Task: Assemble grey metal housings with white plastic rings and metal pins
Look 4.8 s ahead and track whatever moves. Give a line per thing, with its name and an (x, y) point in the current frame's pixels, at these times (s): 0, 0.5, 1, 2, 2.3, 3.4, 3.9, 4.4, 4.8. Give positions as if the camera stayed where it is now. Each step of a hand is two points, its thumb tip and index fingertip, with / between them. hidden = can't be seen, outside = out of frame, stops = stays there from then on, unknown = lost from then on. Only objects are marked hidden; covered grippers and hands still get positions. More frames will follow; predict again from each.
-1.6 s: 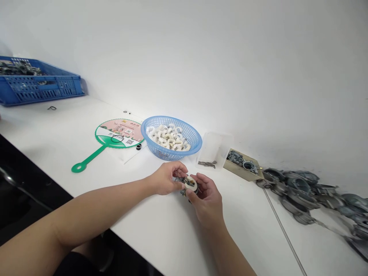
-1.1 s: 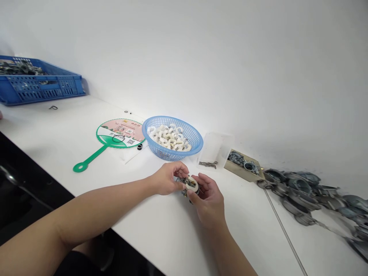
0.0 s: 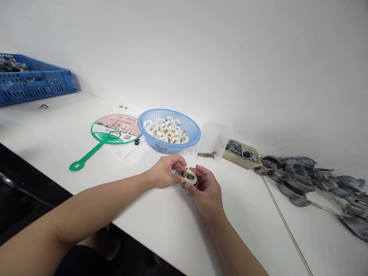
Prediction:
left hand: (185, 180)/(185, 167) (189, 187)/(187, 170) (189, 196)/(193, 170) (188, 198)/(189, 173) (186, 197)/(188, 177) (191, 194)/(180, 171) (185, 183)/(190, 168) stops
right hand: (186, 181)/(196, 166) (191, 183)/(198, 167) (194, 183)/(194, 168) (197, 175)/(194, 173) (198, 176)/(194, 174) (188, 183)/(193, 174) (189, 183)/(192, 172) stops

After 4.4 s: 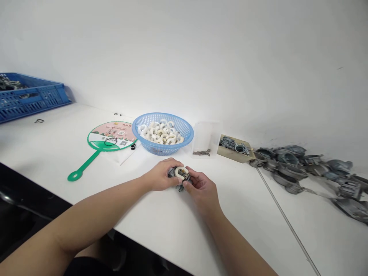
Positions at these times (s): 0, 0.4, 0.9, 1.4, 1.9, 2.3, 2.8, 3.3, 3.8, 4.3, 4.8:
grey metal housing with white plastic ring: (180, 176) (180, 175) (181, 175) (181, 176) (181, 176) (182, 177) (182, 177) (183, 175) (182, 176) (180, 175) (202, 183)
left hand: (182, 181)/(186, 170) (182, 180)/(186, 170) (182, 181)/(186, 169) (182, 182)/(185, 169) (182, 184)/(186, 169) (182, 183)/(186, 171) (181, 184)/(184, 167) (182, 180)/(181, 161) (177, 161)/(177, 156) (173, 156)/(176, 159) (170, 153)/(173, 158)
right hand: (184, 180)/(186, 170) (184, 179)/(185, 170) (183, 179)/(187, 173) (184, 180)/(187, 175) (184, 181)/(187, 177) (185, 181)/(188, 178) (181, 184)/(187, 171) (178, 182)/(188, 166) (179, 182)/(190, 163) (178, 178)/(191, 162) (203, 178)/(214, 171)

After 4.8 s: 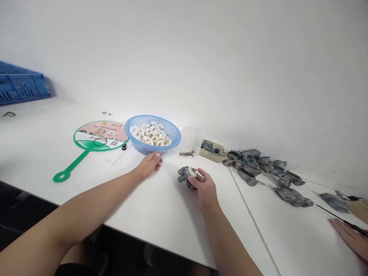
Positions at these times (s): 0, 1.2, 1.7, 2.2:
grey metal housing with white plastic ring: (189, 176) hidden (333, 246) (333, 246)
left hand: (161, 152)/(162, 157) (160, 160)/(159, 163) stops

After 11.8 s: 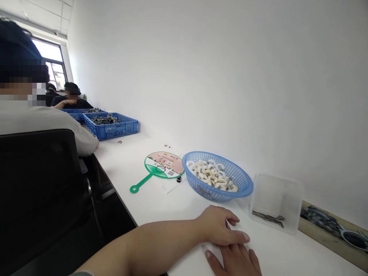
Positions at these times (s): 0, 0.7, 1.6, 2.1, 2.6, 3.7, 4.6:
left hand: (249, 239)/(240, 222) (251, 251)/(244, 231) (252, 254)/(243, 232) (248, 245)/(240, 231) (243, 238)/(230, 222) (235, 240)/(225, 216) (232, 238)/(224, 225)
right hand: (211, 248)/(216, 232) (209, 249)/(216, 231) (209, 249)/(210, 230) (208, 251)/(207, 233) (208, 250)/(206, 235) (207, 250)/(205, 234) (204, 261)/(202, 238)

